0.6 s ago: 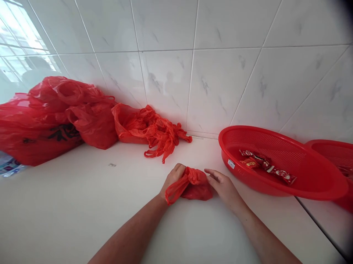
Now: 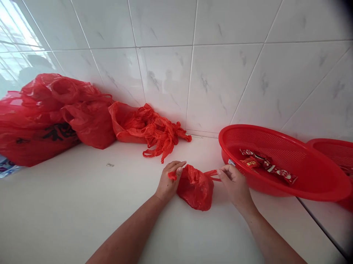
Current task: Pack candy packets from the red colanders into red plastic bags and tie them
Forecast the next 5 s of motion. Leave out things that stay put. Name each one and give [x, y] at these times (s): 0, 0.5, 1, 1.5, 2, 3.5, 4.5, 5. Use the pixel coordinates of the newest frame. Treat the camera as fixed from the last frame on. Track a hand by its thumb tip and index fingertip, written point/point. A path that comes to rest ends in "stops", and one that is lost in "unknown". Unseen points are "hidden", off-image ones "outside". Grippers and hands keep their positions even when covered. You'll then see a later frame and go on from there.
small knotted red plastic bag of candy: [195, 188] [193, 183] [198, 188] [199, 195] [194, 193] [195, 194] [204, 194] [199, 198]
left hand: [181, 168]/[187, 163] [175, 164]/[180, 161] [195, 183]/[201, 172] [196, 183]/[199, 181] unknown
right hand: [218, 170]/[221, 176] [221, 170]/[222, 175] [211, 178]/[208, 173] [210, 182]/[203, 171] [202, 191]/[192, 181] [201, 182]/[195, 179] [203, 181]/[200, 183] [205, 181]/[205, 187]

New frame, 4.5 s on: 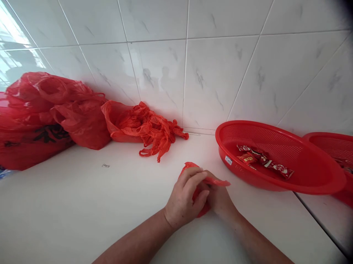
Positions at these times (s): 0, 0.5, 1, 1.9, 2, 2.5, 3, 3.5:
small knotted red plastic bag of candy: [200, 192] [196, 197] [194, 197] [195, 182] [194, 181] [193, 182] [195, 181] [197, 176]
left hand: [205, 191]/[209, 175] [195, 180]/[199, 183] [198, 181]/[203, 187] [193, 171]/[196, 173] [194, 170]/[195, 171] [193, 169]/[197, 168] [192, 172]/[192, 176] [196, 177]/[195, 184]
right hand: [199, 179]/[197, 181] [202, 179]/[202, 185] [200, 177]/[205, 181] [201, 169]/[196, 163] [200, 168]/[196, 163] [199, 167]/[197, 169] [200, 166]/[201, 168] [203, 163]/[203, 165]

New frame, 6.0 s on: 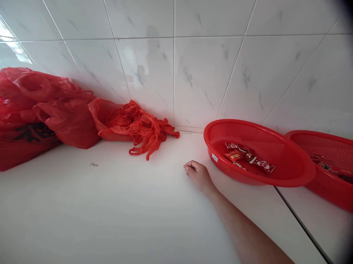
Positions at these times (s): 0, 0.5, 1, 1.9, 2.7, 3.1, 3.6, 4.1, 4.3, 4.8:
thin red plastic bag with handles: hidden hidden hidden hidden [166, 132] [170, 120] [181, 164] [183, 175] [182, 176] [190, 172]
tangled bunch of empty red plastic bags: [149, 132] [149, 132] [149, 132] [153, 128] [147, 134] [155, 145] [156, 136] stops
right hand: [188, 168]/[185, 170] [187, 168]/[184, 170] [187, 167]/[185, 169] [189, 164]/[187, 165] [189, 165]/[187, 165] [189, 163]/[187, 164] [189, 166]/[188, 158] [197, 178]/[197, 180] [207, 173]/[205, 180] [206, 174]/[203, 173]

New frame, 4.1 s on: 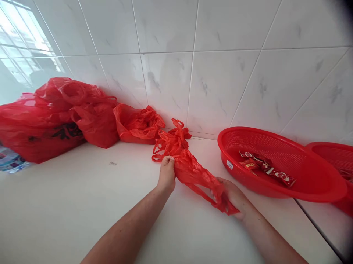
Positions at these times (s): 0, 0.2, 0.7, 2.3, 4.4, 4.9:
thin red plastic bag with handles: [199, 179] [197, 180] [205, 177] [200, 190] [201, 197] [203, 187]
left hand: [174, 157]/[172, 161] [172, 158]/[172, 161] [206, 191]/[200, 168] [191, 177]/[199, 150] [207, 195]/[226, 202] [178, 185]/[191, 171]
right hand: [212, 183]/[212, 185] [222, 179]/[220, 187] [221, 180]/[219, 179] [236, 192]/[226, 195] [220, 204]/[211, 200] unknown

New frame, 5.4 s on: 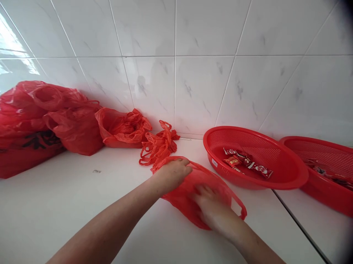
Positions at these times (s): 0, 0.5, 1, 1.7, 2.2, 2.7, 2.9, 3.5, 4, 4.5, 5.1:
thin red plastic bag with handles: [194, 192] [194, 196] [191, 188] [186, 183] stops
handful of red and white candy packets: [249, 162] [249, 162] [249, 162] [246, 159] [244, 158] [247, 163] [247, 163] [249, 156] [249, 153] [249, 149] [184, 184]
left hand: [182, 177]/[187, 175] [184, 200]/[194, 182] [184, 188]/[191, 179] [147, 171]/[152, 164] [151, 166]/[156, 168] [153, 166]/[157, 168] [153, 166]/[157, 168] [153, 166]/[157, 168] [153, 166]/[156, 169] [147, 171]/[153, 167] [163, 189]/[159, 170]
right hand: [206, 210]/[192, 202] [207, 188]/[196, 183] [205, 184]/[200, 179] [259, 165]/[250, 162] [250, 164]/[232, 146] [247, 165]/[234, 154] [247, 165]/[237, 160] [247, 161]/[244, 158] unknown

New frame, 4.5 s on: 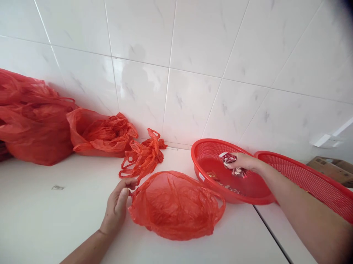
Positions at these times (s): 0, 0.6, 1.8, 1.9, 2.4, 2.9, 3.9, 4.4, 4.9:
thin red plastic bag with handles: [176, 206] [176, 206] [176, 206] [176, 206] [176, 206] [176, 206] [176, 206] [183, 223] [215, 233]
handful of red and white candy packets: [233, 164] [172, 204] [173, 206] [173, 206] [173, 206] [173, 206] [173, 206] [172, 206] hidden
orange and red candy packets: [212, 176] [212, 176] [212, 176] [213, 175] [215, 170] [217, 166] [182, 216] [182, 218] hidden
left hand: [129, 188]/[137, 182] [147, 211]/[144, 187] [148, 210]/[149, 191] [154, 216]/[154, 191] [151, 208]/[157, 197] [150, 206]/[155, 196] [148, 205]/[154, 196] [142, 189]/[144, 180] [142, 148]/[135, 135]
right hand: [226, 164]/[224, 159] [183, 201]/[170, 201] [200, 196]/[196, 191] [211, 193]/[208, 189] unknown

